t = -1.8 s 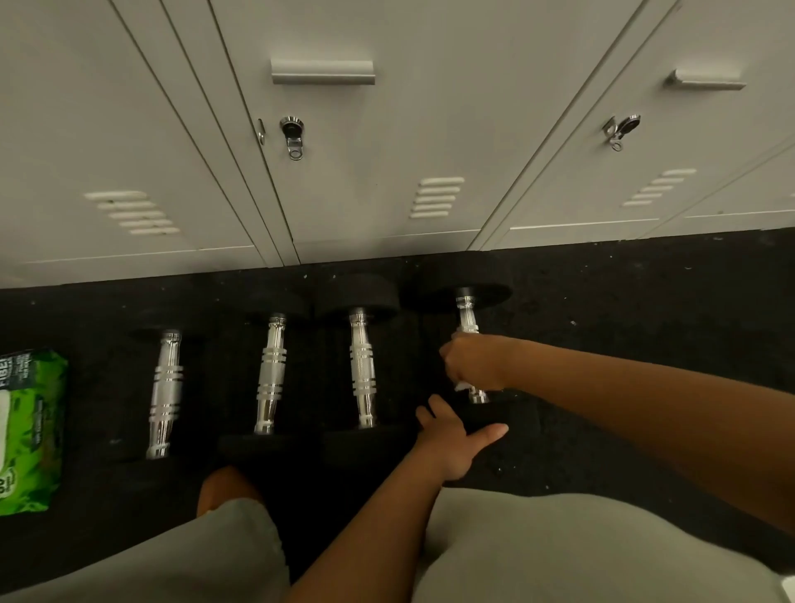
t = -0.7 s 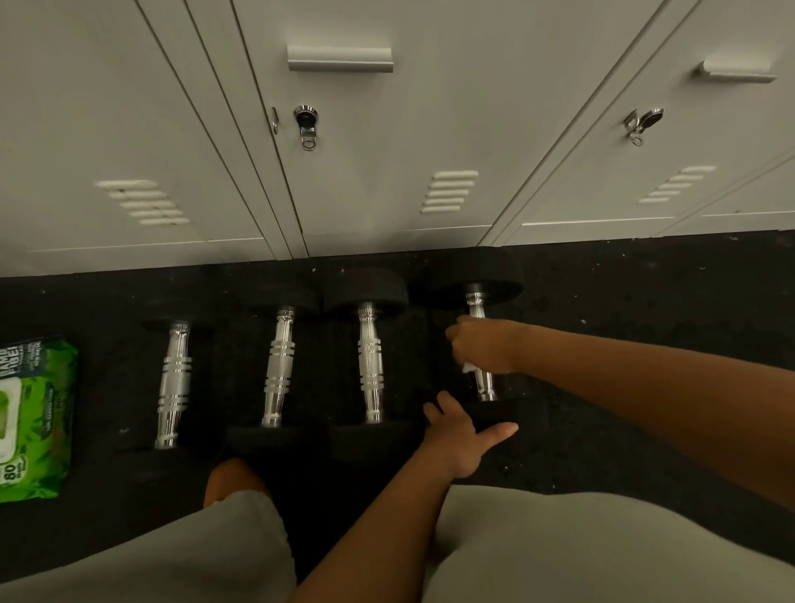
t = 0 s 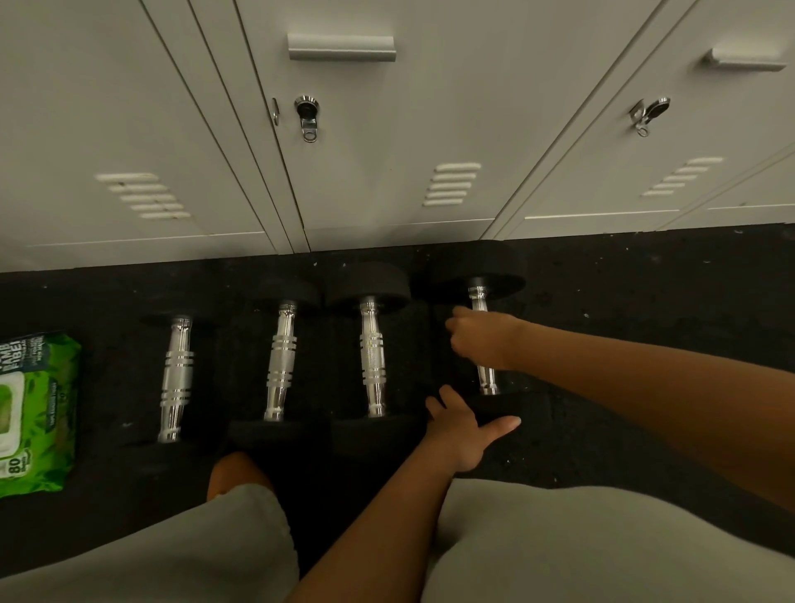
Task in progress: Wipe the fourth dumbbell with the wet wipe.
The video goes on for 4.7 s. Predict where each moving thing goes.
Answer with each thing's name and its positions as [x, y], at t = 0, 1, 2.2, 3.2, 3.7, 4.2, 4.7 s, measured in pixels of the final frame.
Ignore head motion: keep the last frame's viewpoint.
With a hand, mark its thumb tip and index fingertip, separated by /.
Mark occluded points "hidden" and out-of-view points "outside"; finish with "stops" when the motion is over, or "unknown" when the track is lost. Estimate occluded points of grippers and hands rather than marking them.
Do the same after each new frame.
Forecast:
right hand: [464, 345]/[462, 343] [461, 333]/[453, 327] [463, 325]/[452, 316] [472, 371]/[468, 379] [498, 377]/[490, 385] [490, 385]/[475, 387] [494, 373]/[484, 374]

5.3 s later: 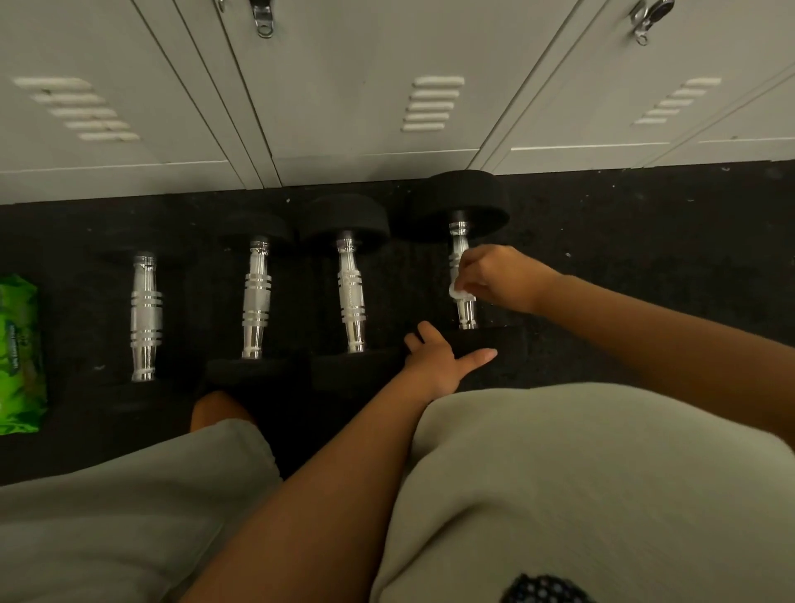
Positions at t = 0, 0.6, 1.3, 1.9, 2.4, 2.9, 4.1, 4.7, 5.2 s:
white wet wipe: [457, 290] [454, 288] [452, 271] [449, 277] [447, 256] [449, 254] [452, 235] [455, 233] [456, 261]
right hand: [467, 289]/[458, 282] [461, 287]/[451, 278] [461, 276]/[447, 267] [461, 281]/[450, 272] [460, 262]/[446, 252] [468, 257]/[447, 243] [467, 246]/[455, 231] [467, 236]/[458, 227] [464, 264]/[463, 261]

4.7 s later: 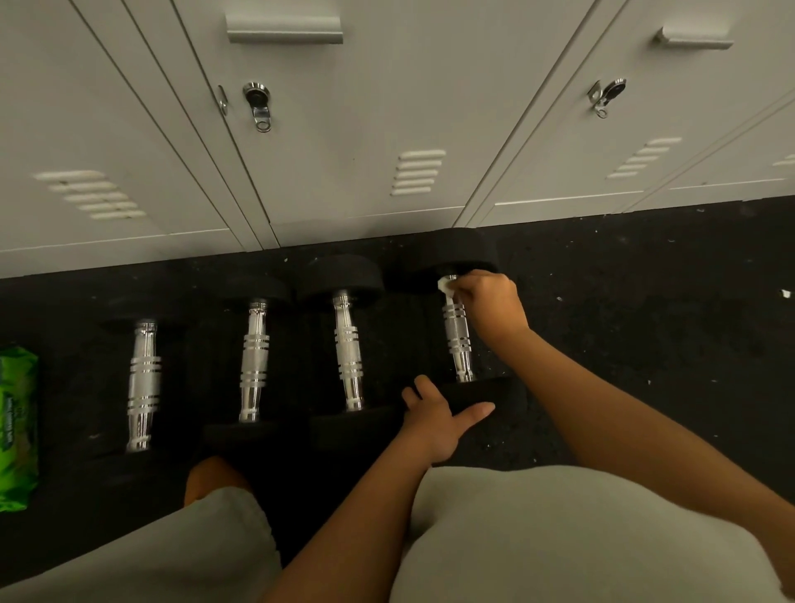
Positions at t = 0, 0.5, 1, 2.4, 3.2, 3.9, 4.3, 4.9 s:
white wet wipe: [447, 286] [450, 314] [448, 297] [462, 371] [479, 358] [474, 338] [470, 327] [470, 325]
right hand: [459, 289]/[450, 281] [458, 316]/[456, 313] [458, 297]/[451, 293] [471, 364]/[460, 364] [474, 356]/[470, 350] [469, 336]/[467, 329] [471, 323]/[466, 318] [476, 319]/[465, 317]

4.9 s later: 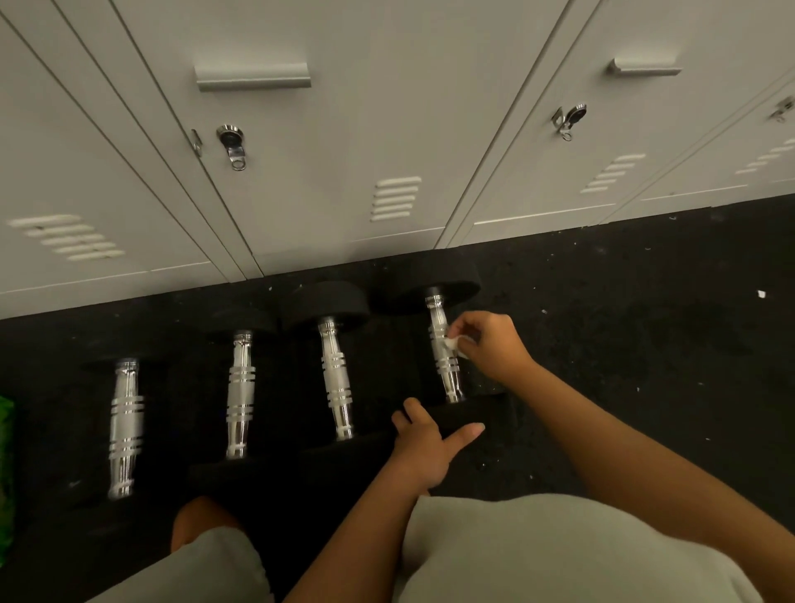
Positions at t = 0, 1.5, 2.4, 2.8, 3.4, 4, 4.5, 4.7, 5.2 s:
white wet wipe: [456, 344] [449, 313] [454, 330] [450, 318] [451, 324] [464, 374] [464, 387] [464, 382] [457, 333]
right hand: [461, 338]/[451, 336] [455, 311]/[454, 305] [456, 319]/[448, 323] [458, 315]/[451, 325] [455, 321]/[453, 334] [459, 361]/[461, 362] [465, 376]/[465, 377] [466, 372]/[463, 370] [458, 326]/[458, 324]

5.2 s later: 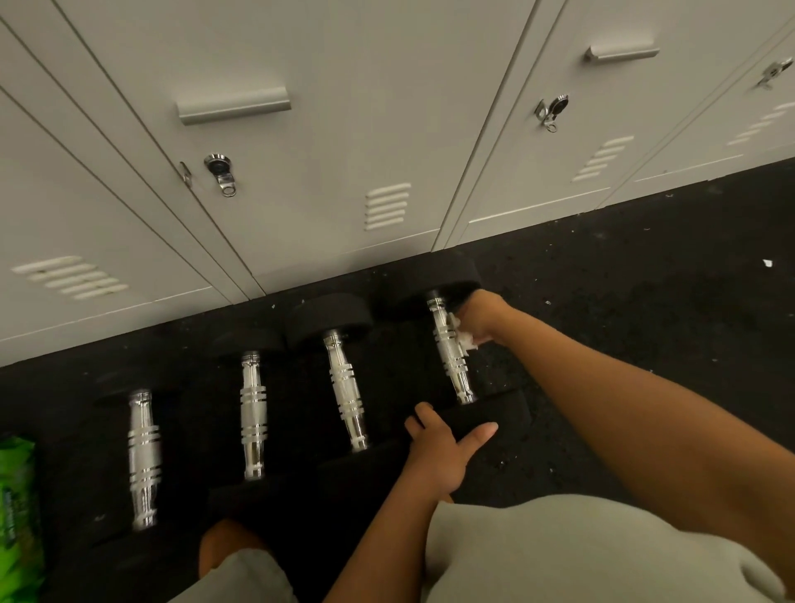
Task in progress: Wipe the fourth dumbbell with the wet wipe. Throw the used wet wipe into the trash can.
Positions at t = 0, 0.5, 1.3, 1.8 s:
white wet wipe: [462, 333] [444, 301] hidden hidden
left hand: [491, 423]/[429, 396] [456, 355]/[414, 322] unknown
right hand: [463, 326]/[462, 324] [458, 297]/[451, 283] unknown

